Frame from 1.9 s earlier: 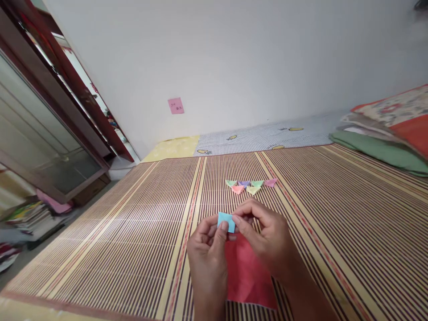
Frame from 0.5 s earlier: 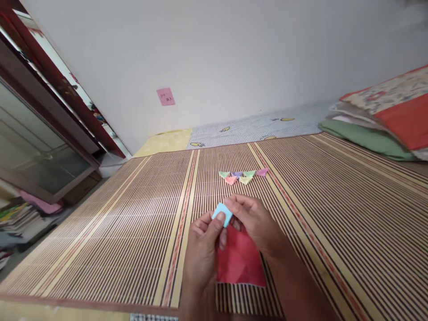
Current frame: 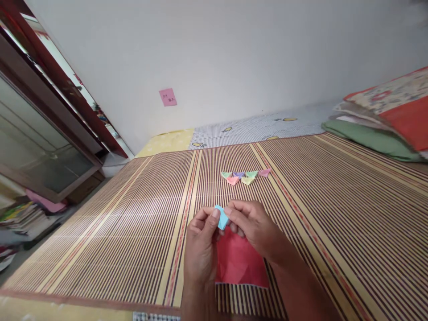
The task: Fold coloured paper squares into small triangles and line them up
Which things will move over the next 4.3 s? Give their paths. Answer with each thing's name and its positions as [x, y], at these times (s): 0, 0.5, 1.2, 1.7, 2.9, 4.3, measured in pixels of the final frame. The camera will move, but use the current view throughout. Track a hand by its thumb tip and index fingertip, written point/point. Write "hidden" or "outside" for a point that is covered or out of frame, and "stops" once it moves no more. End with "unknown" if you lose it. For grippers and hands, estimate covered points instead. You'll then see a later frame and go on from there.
light blue folded paper: [222, 218] [218, 217] [219, 219] [235, 238] hidden hidden
left hand: [221, 208]/[221, 220] [217, 210]/[216, 220] [212, 210]/[215, 220] [224, 224]/[231, 227] unknown
right hand: [222, 207]/[232, 227] [218, 213]/[230, 230] [218, 217]/[235, 232] [238, 228]/[249, 253] unknown

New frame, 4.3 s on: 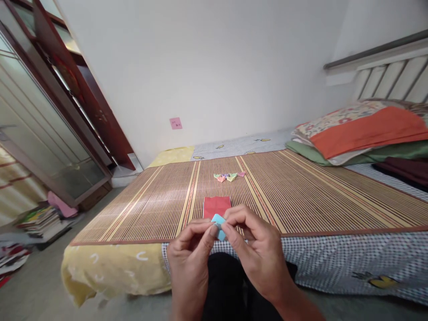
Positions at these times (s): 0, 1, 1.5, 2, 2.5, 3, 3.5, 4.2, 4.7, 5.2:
light blue folded paper: [219, 226] [210, 219] [209, 215] [215, 216] [222, 228] [226, 222] [227, 219] [227, 220] [238, 217] [228, 223]
left hand: [217, 226]/[216, 227] [208, 219]/[204, 221] [209, 212]/[201, 205] [216, 216]/[217, 220] [220, 217]/[219, 228] [221, 217]/[220, 226] [220, 216]/[219, 224] [224, 219]/[221, 223] [222, 216]/[235, 223] [230, 220]/[234, 222]
right hand: [227, 224]/[226, 234] [215, 217]/[217, 228] [215, 210]/[217, 211] [219, 212]/[221, 227] [222, 219]/[230, 235] [222, 219]/[229, 233] [224, 222]/[229, 235] [234, 220]/[237, 232] [250, 218]/[239, 221] [242, 230]/[230, 228]

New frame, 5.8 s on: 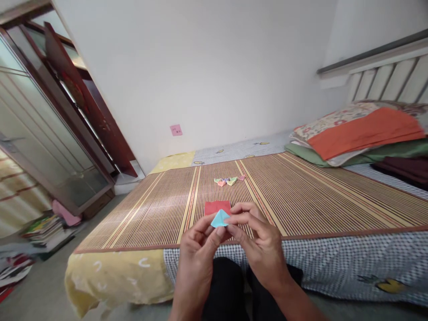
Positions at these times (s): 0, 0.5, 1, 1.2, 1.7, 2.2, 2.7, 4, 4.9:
light blue folded paper: [221, 219] [217, 219] [215, 220] [216, 221] [215, 224] [215, 222] [210, 219] [228, 227] [230, 225]
left hand: [226, 226]/[227, 214] [221, 221]/[224, 215] [217, 221]/[221, 218] [225, 226]/[224, 218] [216, 221]/[216, 225] [220, 223]/[220, 220] [210, 217]/[207, 218] [226, 225]/[225, 237] [228, 224]/[229, 235]
right hand: [229, 223]/[226, 225] [225, 222]/[225, 229] [223, 220]/[223, 226] [223, 220]/[224, 226] [223, 223]/[224, 233] [223, 219]/[223, 227] [228, 217]/[224, 220] [226, 223]/[236, 239] [236, 218]/[240, 233]

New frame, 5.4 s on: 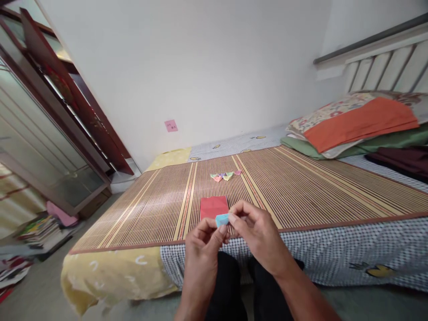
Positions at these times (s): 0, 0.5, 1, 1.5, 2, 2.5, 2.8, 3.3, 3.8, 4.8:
light blue folded paper: [222, 220] [225, 220] [226, 217] [221, 174] [212, 174] [214, 176] stops
left hand: [227, 223]/[228, 233] [223, 222]/[226, 234] [221, 216]/[223, 226] [221, 175]/[221, 181] [209, 174]/[210, 178] [213, 176]/[212, 176] [215, 178]/[215, 178] [218, 178]/[219, 182] [218, 178]/[219, 181] [217, 178]/[217, 178]
right hand: [227, 215]/[231, 224] [228, 219]/[229, 233] [229, 216]/[226, 225] [222, 173]/[222, 181] [216, 174]/[217, 180] [219, 174]/[215, 178] [219, 175]/[217, 180] [219, 176]/[216, 178] stops

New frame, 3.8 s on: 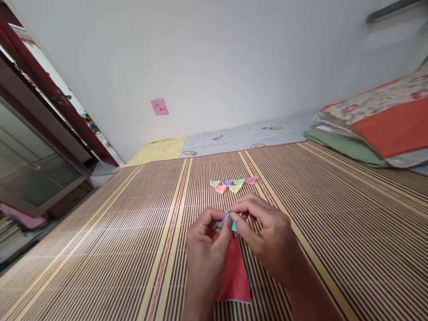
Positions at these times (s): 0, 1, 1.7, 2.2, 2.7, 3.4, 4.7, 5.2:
left hand: [231, 216]/[233, 225] [230, 217]/[230, 221] [229, 220]/[235, 225] [233, 218]/[234, 225] [236, 218]/[233, 224] [228, 217]/[230, 220] [232, 217]/[231, 217] [233, 215]/[233, 215]
right hand: [237, 214]/[231, 220] [234, 213]/[227, 214] [238, 213]/[227, 216] [240, 216]/[233, 227] [245, 213]/[238, 224] [242, 211]/[236, 215] [245, 210]/[239, 215] [245, 211]/[239, 216]

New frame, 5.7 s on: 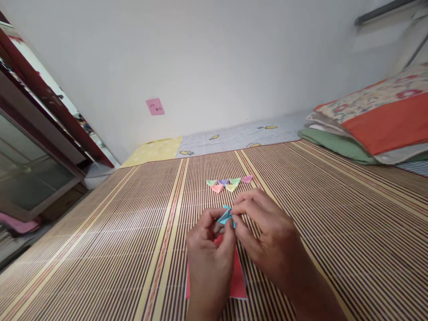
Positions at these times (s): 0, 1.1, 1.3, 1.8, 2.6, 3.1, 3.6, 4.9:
light blue folded paper: [226, 216] [225, 217] [228, 217] [229, 221] [236, 214] [231, 213] [238, 217] [230, 224]
left hand: [232, 219]/[233, 218] [226, 217]/[227, 219] [229, 220]/[230, 220] [232, 223]/[233, 222] [231, 219]/[239, 224] [227, 218]/[232, 219] [238, 223]/[241, 224] [228, 222]/[237, 229]
right hand: [241, 213]/[235, 223] [241, 216]/[234, 222] [239, 215]/[235, 221] [241, 214]/[237, 225] [248, 210]/[240, 208] [239, 212]/[231, 208] [245, 207]/[238, 216] [238, 214]/[231, 226]

